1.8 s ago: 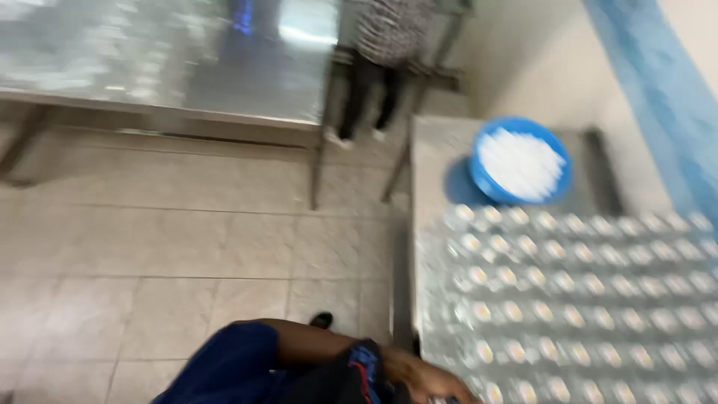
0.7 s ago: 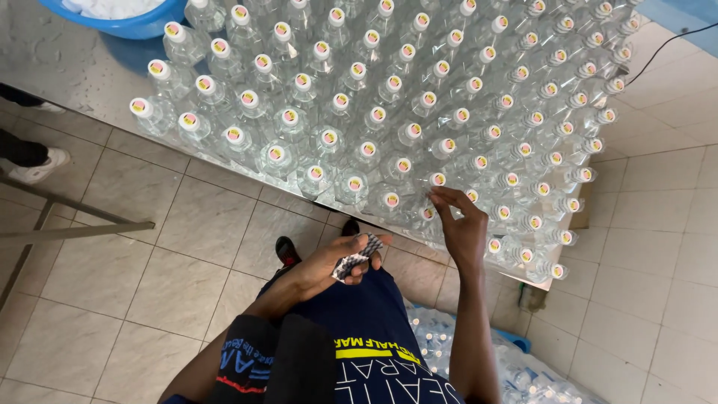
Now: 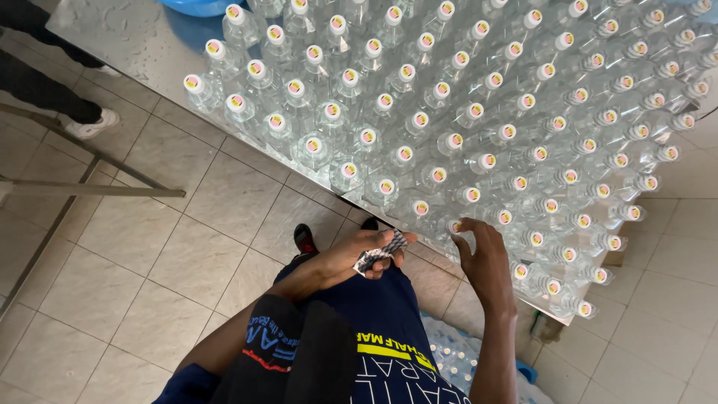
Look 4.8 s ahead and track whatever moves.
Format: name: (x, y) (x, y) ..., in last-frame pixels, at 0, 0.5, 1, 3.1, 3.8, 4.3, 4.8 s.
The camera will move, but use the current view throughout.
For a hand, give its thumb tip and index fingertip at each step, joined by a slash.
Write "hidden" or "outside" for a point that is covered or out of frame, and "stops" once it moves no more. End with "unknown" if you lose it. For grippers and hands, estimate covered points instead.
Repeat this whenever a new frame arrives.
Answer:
bundle of patterned plastic cap seals: (379, 252) (387, 257) (392, 260) hidden (427, 225) (420, 216) (421, 216)
clear plastic cap seal: hidden hidden (422, 243) hidden hidden (469, 191) (469, 191)
clear plastic cap seal: hidden hidden hidden hidden (478, 188) (492, 154) (484, 156)
left hand: (391, 234)/(412, 236) (399, 235)/(418, 244) (407, 245)/(422, 250) (375, 180)/(393, 169) (439, 208)/(454, 210) (431, 197)/(443, 197) (432, 197)/(449, 191)
right hand: (454, 238)/(460, 233) (430, 257)/(448, 223) (425, 246)/(433, 227) (357, 202)/(356, 186) (483, 186)/(486, 178) (494, 161)/(489, 151) (483, 169)/(488, 156)

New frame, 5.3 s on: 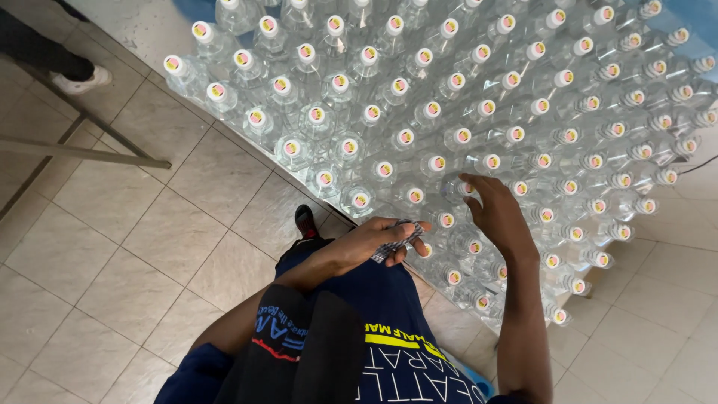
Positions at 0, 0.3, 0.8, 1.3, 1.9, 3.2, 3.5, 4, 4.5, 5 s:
bundle of patterned plastic cap seals: (397, 242) (400, 237) (407, 246) (391, 245) (392, 244) (382, 238) (384, 241) (384, 243) (385, 244) (373, 240)
clear plastic cap seal: hidden hidden (433, 232) (495, 152) (489, 162) stops
clear plastic cap seal: hidden hidden hidden hidden hidden hidden hidden hidden (405, 225) (519, 124)
left hand: (410, 226)/(429, 223) (414, 222)/(432, 224) (425, 231)/(439, 239) (404, 226)/(420, 226) (406, 227)/(422, 228) (396, 220)/(414, 220) (397, 223)/(415, 223) (398, 224)/(416, 226) (401, 227)/(417, 234) (383, 221)/(403, 217)
right hand: (467, 202)/(460, 179) (471, 211)/(472, 188) (442, 239)/(447, 214) (499, 153)/(499, 140) (487, 170)/(495, 168) (494, 178)/(497, 165) (487, 173)/(492, 169) (488, 182)/(494, 149) (413, 232)/(416, 212) (528, 123)/(533, 114)

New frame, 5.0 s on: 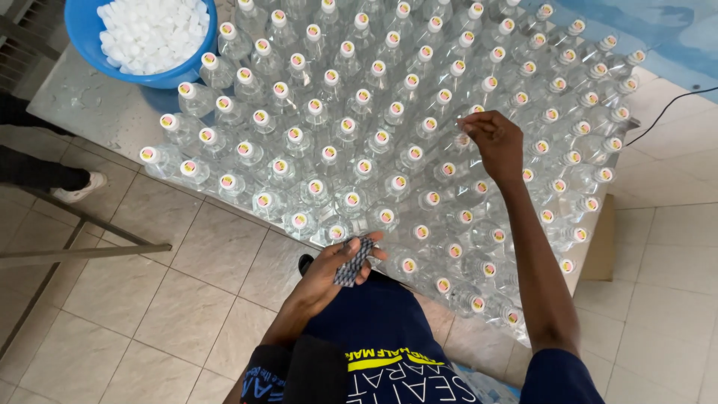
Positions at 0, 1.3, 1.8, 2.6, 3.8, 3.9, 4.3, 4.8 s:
bundle of patterned plastic cap seals: (353, 261) (333, 250) (339, 257) (342, 223) (323, 206) (324, 204) (342, 199) (341, 202)
clear plastic cap seal: hidden hidden (353, 234) (475, 104) (469, 114) (473, 108) (472, 101) (472, 101)
left hand: (356, 241)/(377, 235) (332, 229)/(360, 223) (345, 237)/(368, 245) (343, 199)/(363, 203) (326, 183)/(351, 188) (327, 182)/(352, 186) (345, 177)/(368, 184) (345, 180)/(370, 186)
right hand: (464, 126)/(466, 117) (457, 159)/(455, 128) (349, 242)/(349, 223) (479, 98)/(472, 92) (461, 126)/(462, 105) (463, 125)/(467, 86) (348, 186)/(355, 156) (399, 147)/(396, 139)

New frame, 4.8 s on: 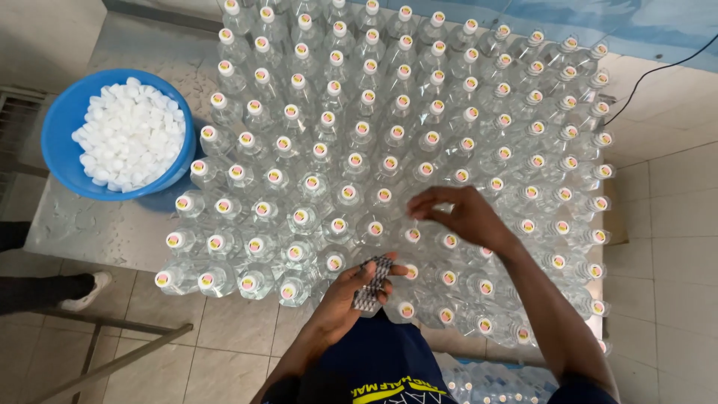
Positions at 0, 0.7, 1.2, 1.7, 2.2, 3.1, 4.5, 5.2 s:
bundle of patterned plastic cap seals: (372, 284) (352, 288) (346, 294) (371, 263) (375, 272) (347, 280) (377, 270) (324, 292)
clear plastic cap seal: (412, 215) (472, 118) (468, 114) stops
clear plastic cap seal: hidden hidden hidden hidden (401, 226) (473, 85) (469, 80) (469, 80)
clear plastic cap seal: hidden hidden hidden hidden hidden hidden (387, 243) (467, 48)
left hand: (373, 265)/(395, 257) (348, 269)/(369, 259) (343, 274)/(365, 263) (369, 242)/(391, 237) (374, 253)/(394, 245) (344, 261)/(362, 251) (382, 249)/(404, 249) (317, 272)/(336, 261)
right hand: (415, 217)/(409, 207) (468, 120)/(470, 118) (467, 125)/(461, 98) (393, 247)/(389, 216) (403, 222)/(397, 216) (468, 90)/(470, 88) (391, 252)/(383, 228) (470, 42)/(465, 39)

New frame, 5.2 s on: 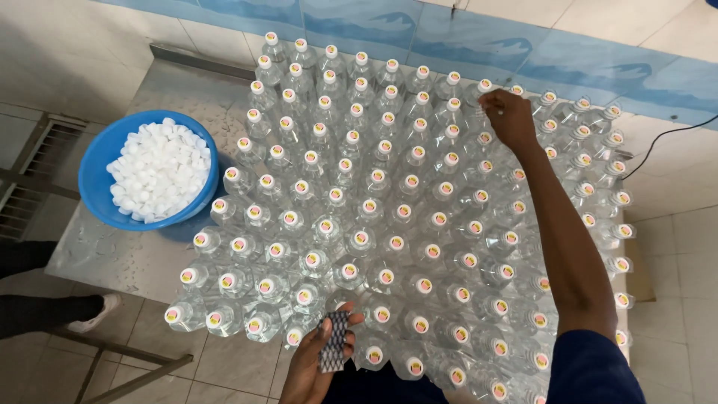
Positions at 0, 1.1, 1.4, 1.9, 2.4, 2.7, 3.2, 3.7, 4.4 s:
bundle of patterned plastic cap seals: (333, 341) (330, 330) (339, 310) (376, 310) (372, 316) (348, 333) (354, 333) (358, 331) (397, 389)
clear plastic cap seal: hidden hidden hidden (381, 281) (413, 213) (482, 64) (487, 81) stops
left hand: (328, 320)/(347, 308) (323, 308)/(344, 298) (332, 288)/(355, 277) (377, 289)/(398, 291) (371, 294)/(390, 284) (342, 312)/(360, 300) (347, 311)/(364, 301) (351, 310)/(368, 300) (414, 372)/(432, 384)
right hand: (486, 103)/(481, 100) (482, 117)/(483, 94) (473, 117)/(473, 91) (385, 293)/(374, 277) (419, 225)/(408, 215) (486, 61)/(479, 56) (483, 87)/(485, 84) (487, 83)/(496, 71) (424, 379)/(422, 366)

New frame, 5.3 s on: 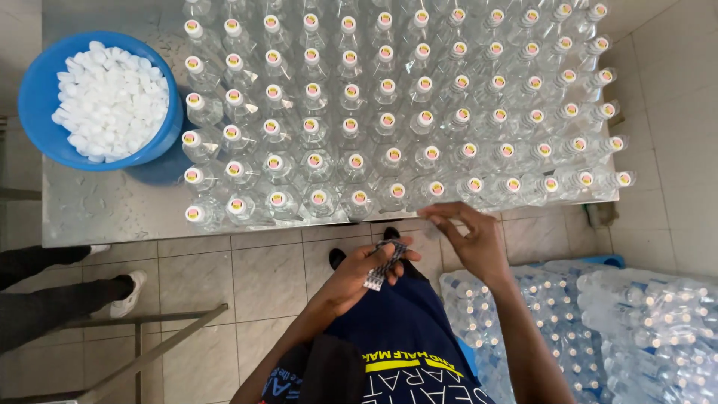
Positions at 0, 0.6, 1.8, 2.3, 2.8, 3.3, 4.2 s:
bundle of patterned plastic cap seals: (384, 265) (375, 246) (408, 236) (405, 235) (415, 236) (421, 228) (425, 235)
clear plastic cap seal: (424, 218) (439, 189) (440, 187) (439, 189) hidden hidden (441, 189)
clear plastic cap seal: hidden hidden hidden hidden (424, 211) (441, 191) (434, 155)
left hand: (392, 245)/(411, 242) (375, 225)/(393, 214) (409, 214)/(423, 204) (406, 212)/(420, 203) (422, 215)/(435, 213) (422, 206)/(435, 200) (418, 214)/(429, 201)
right hand: (429, 219)/(423, 213) (446, 183)/(437, 180) (440, 202)/(437, 190) (445, 201)/(426, 185) (424, 221)/(420, 203) (441, 184)/(434, 170) (443, 162)/(444, 159)

